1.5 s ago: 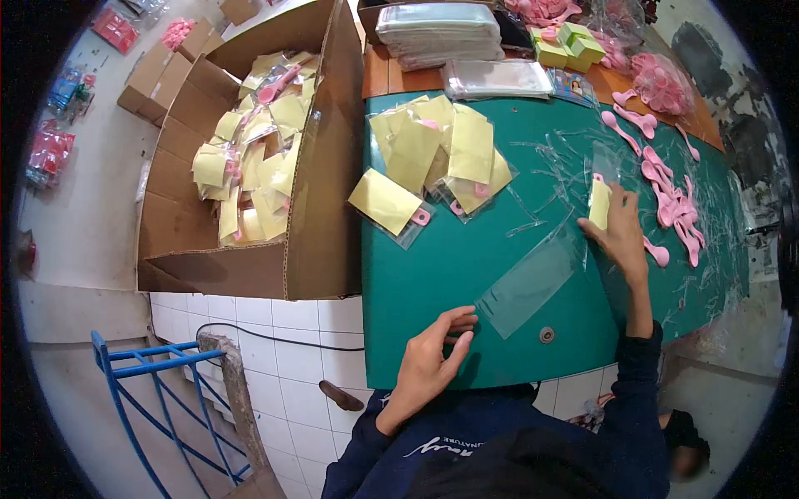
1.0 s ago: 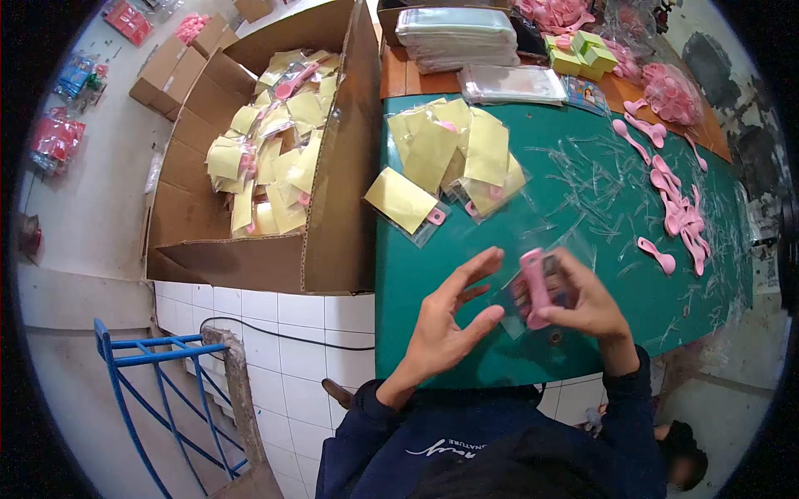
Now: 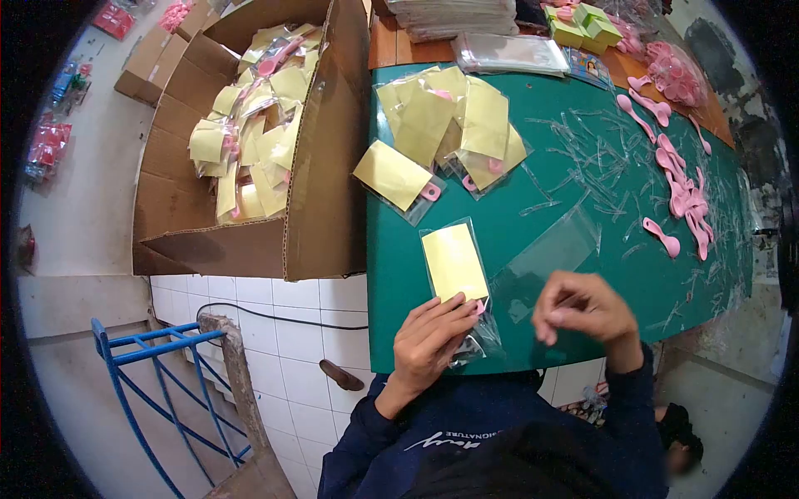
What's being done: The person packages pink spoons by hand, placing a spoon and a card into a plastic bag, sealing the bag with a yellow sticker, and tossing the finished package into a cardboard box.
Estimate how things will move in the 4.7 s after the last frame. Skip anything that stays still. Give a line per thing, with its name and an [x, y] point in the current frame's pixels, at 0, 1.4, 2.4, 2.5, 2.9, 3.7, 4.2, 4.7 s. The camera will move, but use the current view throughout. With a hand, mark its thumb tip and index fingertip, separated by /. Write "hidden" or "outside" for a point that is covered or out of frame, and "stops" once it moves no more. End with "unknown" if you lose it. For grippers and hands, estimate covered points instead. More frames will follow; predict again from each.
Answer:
clear packet with yellow-backed card and pink spoon: [456, 271] [461, 270] [425, 197] [412, 174] stops
clear plastic bag: [549, 258] [549, 258] [550, 254] [543, 253] [492, 275] [505, 285] [511, 286] [524, 278]
pink plastic spoon: [663, 237] [663, 237] [663, 237] [663, 237] [663, 237] [669, 234] [551, 273] [529, 276]
left hand: [467, 329]/[472, 316] [462, 326]/[455, 318] [421, 248]/[412, 212] [412, 214]/[401, 184] [479, 278]/[489, 274] [483, 285]/[487, 288] [498, 296]/[501, 285] [520, 264]/[530, 236]
right hand: [551, 317]/[546, 317] [498, 304]/[501, 300] [513, 314]/[516, 293] [515, 319]/[517, 301] [551, 314]/[549, 282] [669, 230]/[672, 212] [581, 259]/[593, 230] [556, 244]/[574, 216]

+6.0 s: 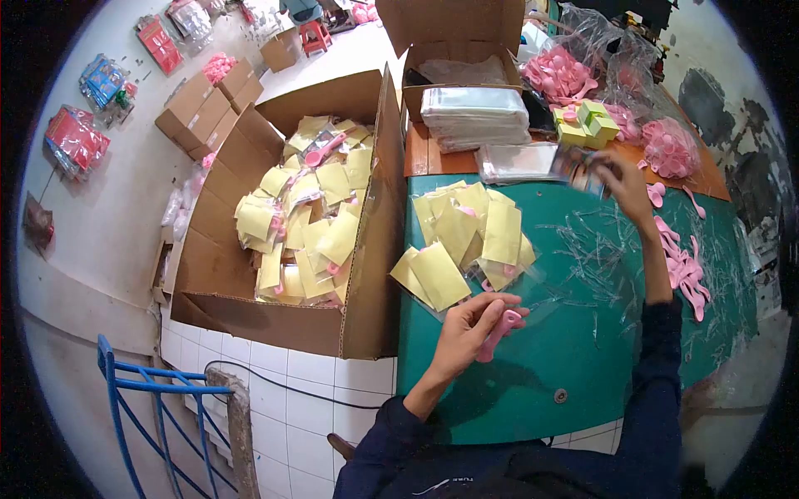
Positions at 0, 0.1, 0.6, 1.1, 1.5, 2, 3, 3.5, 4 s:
clear plastic bag: [509, 324] [511, 321] [515, 326] [514, 324] [519, 331] [531, 339] [515, 338] [485, 348] [483, 360]
pink plastic spoon: [498, 333] [500, 332] [504, 338] [506, 333] [515, 340] [519, 350] [509, 342] [501, 372] [498, 388]
photo card with yellow back: [582, 171] [573, 233] [579, 275] [577, 294] [563, 314] [542, 328] [517, 331] [484, 338] [482, 354]
left hand: [501, 301]/[517, 298] [501, 301]/[517, 299] [510, 310]/[524, 306] [506, 305]/[520, 303] [515, 318]/[522, 312] [519, 327]/[522, 294] [466, 362]/[442, 320] [469, 412]/[454, 376] [471, 407]/[459, 371]
right hand: [599, 170]/[594, 159] [593, 224]/[583, 215] [607, 263]/[595, 247] [606, 275]/[589, 264] [585, 299]/[570, 284] [542, 333]/[554, 314] [544, 347]/[549, 333] [490, 422]/[489, 409] [484, 439]/[486, 429]

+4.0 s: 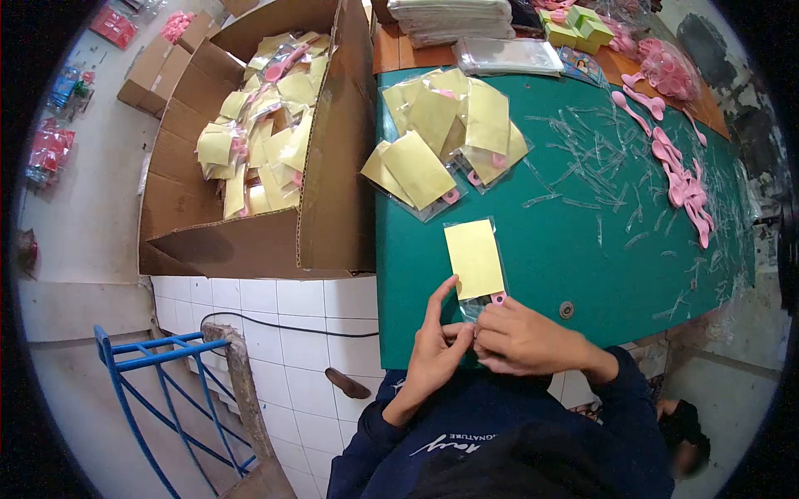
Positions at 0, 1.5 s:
left hand: [466, 324]/[449, 280] [473, 325]/[466, 318]
right hand: [484, 364]/[486, 351] [512, 300]/[518, 298]

